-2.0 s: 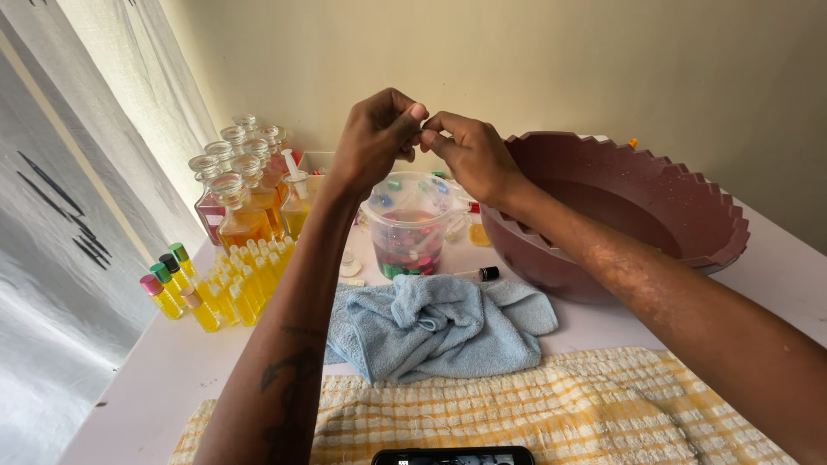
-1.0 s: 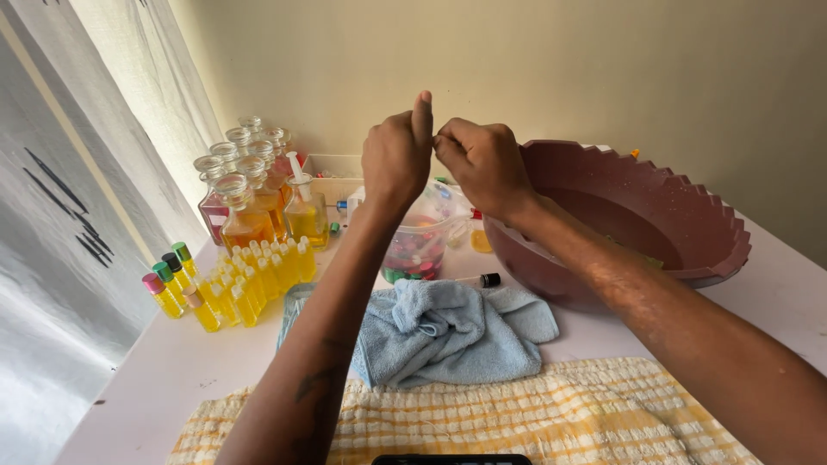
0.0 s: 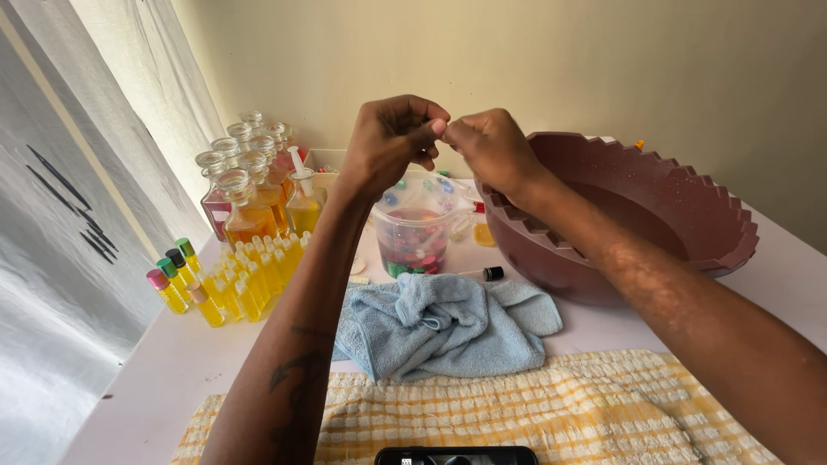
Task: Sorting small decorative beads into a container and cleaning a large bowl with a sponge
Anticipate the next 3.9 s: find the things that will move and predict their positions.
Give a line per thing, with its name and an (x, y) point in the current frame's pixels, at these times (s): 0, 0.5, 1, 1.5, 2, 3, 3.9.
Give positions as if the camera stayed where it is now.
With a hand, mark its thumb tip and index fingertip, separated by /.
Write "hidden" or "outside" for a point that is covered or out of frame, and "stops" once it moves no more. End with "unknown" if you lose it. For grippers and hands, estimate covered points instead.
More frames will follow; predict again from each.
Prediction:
small wire brush with white tip: (442, 131) (441, 139) (445, 137) (440, 134) (435, 130) (450, 121) (443, 151)
left hand: (448, 124)/(446, 121) (440, 129)/(437, 141) (444, 122)/(433, 143) (445, 122)/(441, 136) (425, 106)/(429, 126) (408, 113)/(402, 136) (426, 228)/(431, 213)
right hand: (449, 129)/(462, 154) (447, 138)/(470, 158) (446, 139)/(471, 159) (440, 138)/(471, 164) (438, 132)/(458, 142) (453, 126)/(462, 138) (457, 160)/(449, 164)

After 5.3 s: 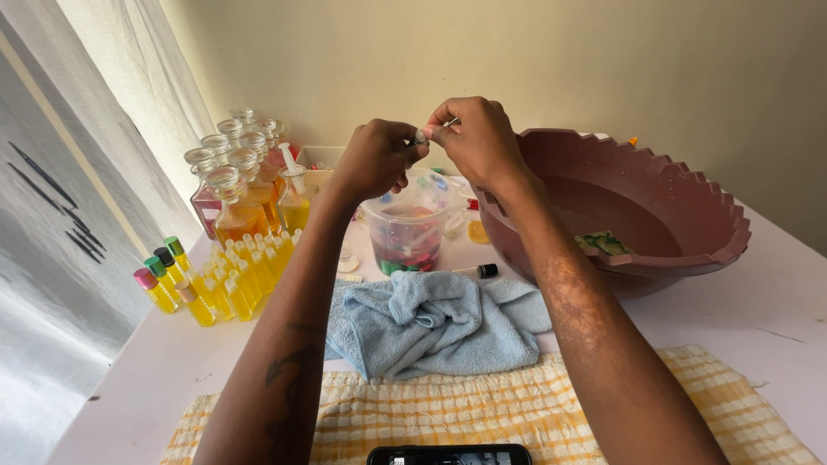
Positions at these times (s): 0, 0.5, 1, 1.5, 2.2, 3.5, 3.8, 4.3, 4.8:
small wire brush with white tip: (433, 132) (426, 140) (422, 128) (417, 146) (416, 130) (413, 143) (411, 144) (409, 134) (424, 134)
small black bottle cap: (413, 141) (412, 142) (408, 147) (403, 151) (386, 120) hidden hidden hidden hidden
left hand: (423, 151)/(425, 146) (418, 150)/(422, 145) (416, 126)/(419, 146) (401, 160)/(412, 162) (400, 117)/(401, 117) (403, 125)/(402, 129) (395, 155)/(400, 163) (396, 106)/(390, 120) (411, 140)/(409, 156)
right hand: (432, 131)/(427, 129) (430, 136)/(425, 139) (424, 123)/(423, 121) (429, 141)/(424, 153) (415, 139)/(412, 146) (412, 160)/(413, 165) (421, 138)/(416, 143) (417, 154)/(413, 157) (429, 134)/(423, 133)

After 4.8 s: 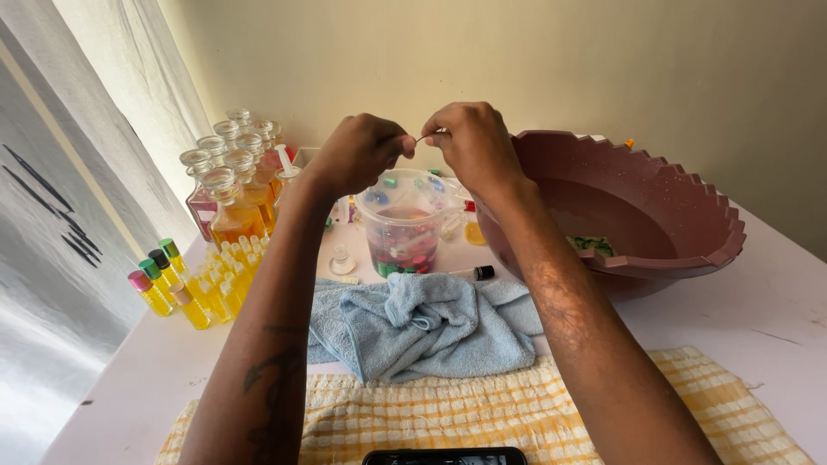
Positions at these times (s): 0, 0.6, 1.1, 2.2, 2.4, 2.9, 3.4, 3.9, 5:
small wire brush with white tip: (423, 137) (417, 134) (452, 126) (446, 136) (445, 139) (452, 124) (417, 172) (428, 210) hidden
small black bottle cap: hidden (396, 129) (391, 151) hidden hidden hidden (396, 169) (411, 192) hidden
left hand: (409, 143)/(408, 159) (412, 134)/(412, 121) (401, 164)/(407, 156) (414, 218)/(417, 215) (420, 219)/(424, 209) (401, 202)/(404, 192) (397, 187)/(396, 179) (412, 203)/(412, 201) (400, 209)/(400, 189)
right hand: (428, 137)/(422, 136) (427, 136)/(422, 149) (468, 127)/(463, 136) (464, 137)/(457, 134) (462, 138)/(455, 136) (468, 122)/(466, 121) (429, 174)/(430, 174) (449, 219)/(439, 224) (546, 217)/(544, 206)

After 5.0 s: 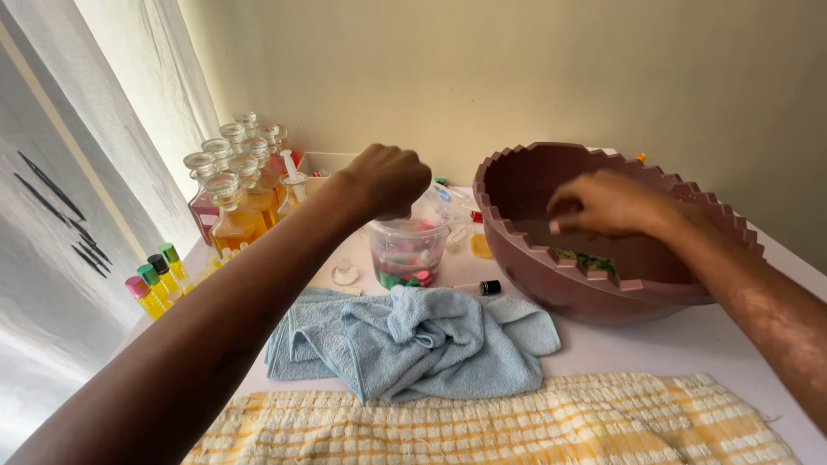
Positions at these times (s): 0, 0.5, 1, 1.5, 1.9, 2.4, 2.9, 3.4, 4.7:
yellow and green sponge: (588, 262) (609, 223) (626, 191) (597, 145) (593, 169) (583, 149) (583, 137) (575, 146) (584, 136)
left hand: (406, 213)/(407, 192) (524, 174)/(536, 164) (574, 148)/(557, 159) (596, 138)/(596, 138) (583, 153)/(580, 152) (598, 163)/(597, 165) (560, 133)/(573, 138) (554, 137)/(560, 143) (571, 132)/(567, 144)
right hand: (554, 226)/(551, 214) (578, 279)/(556, 285) (612, 166)/(613, 178) (596, 110)/(577, 134) (575, 124)/(575, 153) (580, 126)/(579, 159) (570, 137)/(563, 121) (571, 125)/(555, 129) (570, 136)/(566, 126)

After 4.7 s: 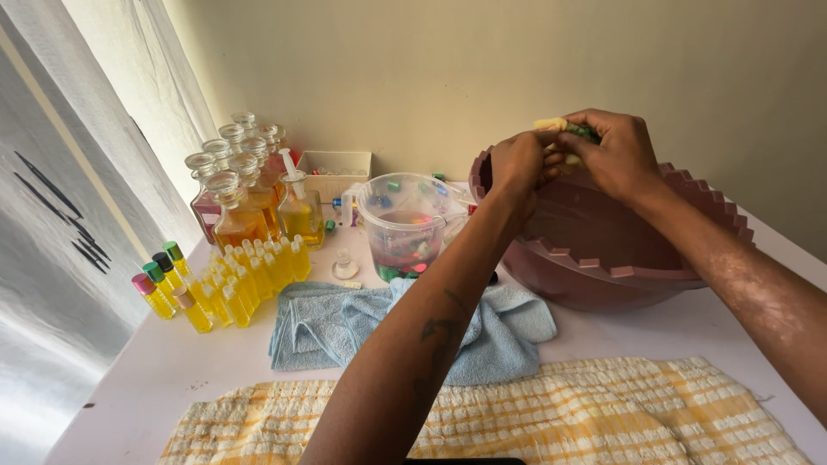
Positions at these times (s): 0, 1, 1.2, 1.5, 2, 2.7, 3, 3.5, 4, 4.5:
yellow and green sponge: (566, 133) (570, 142) (576, 146) (578, 140) (568, 154) (580, 143) (569, 168) (585, 145) (593, 142) (598, 140)
left hand: (561, 128)/(558, 141) (551, 128)/(550, 140) (558, 132)/(556, 139) (535, 136)/(540, 131) (539, 127)/(537, 138) (560, 142)/(559, 145) (530, 150)/(528, 147) (555, 138)/(544, 139) (553, 125)/(562, 148) (568, 131)/(567, 139)
right hand: (560, 133)/(556, 123) (560, 145)/(562, 124) (566, 145)/(563, 126) (572, 134)/(563, 107) (566, 162)/(554, 122) (564, 153)/(552, 118) (567, 170)/(553, 161) (559, 152)/(565, 138) (563, 143)/(570, 127) (571, 142)/(576, 128)

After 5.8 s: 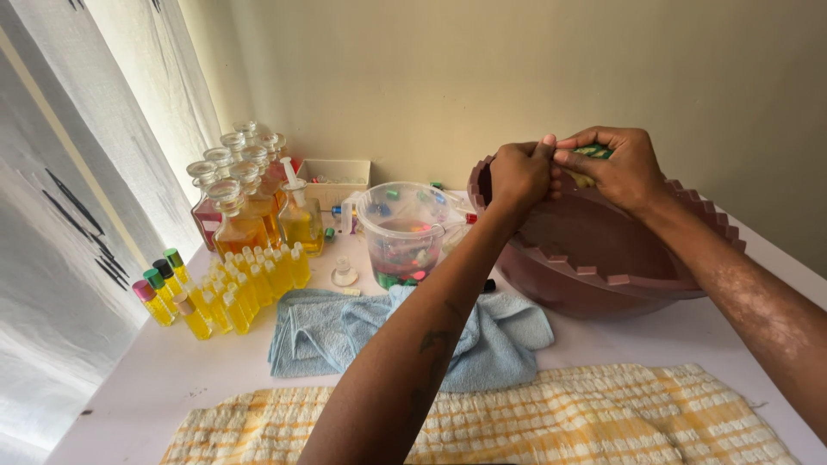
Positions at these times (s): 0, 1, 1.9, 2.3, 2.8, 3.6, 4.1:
left hand: (566, 140)/(566, 153) (563, 134)/(559, 139) (533, 125)/(536, 158) (569, 141)/(562, 148) (546, 137)/(543, 143) (553, 133)/(553, 162) (567, 127)/(555, 156)
right hand: (556, 151)/(562, 141) (560, 148)/(558, 144) (552, 155)/(553, 148) (565, 147)/(578, 132) (550, 156)/(548, 139) (567, 150)/(569, 134) (562, 148)/(562, 135)

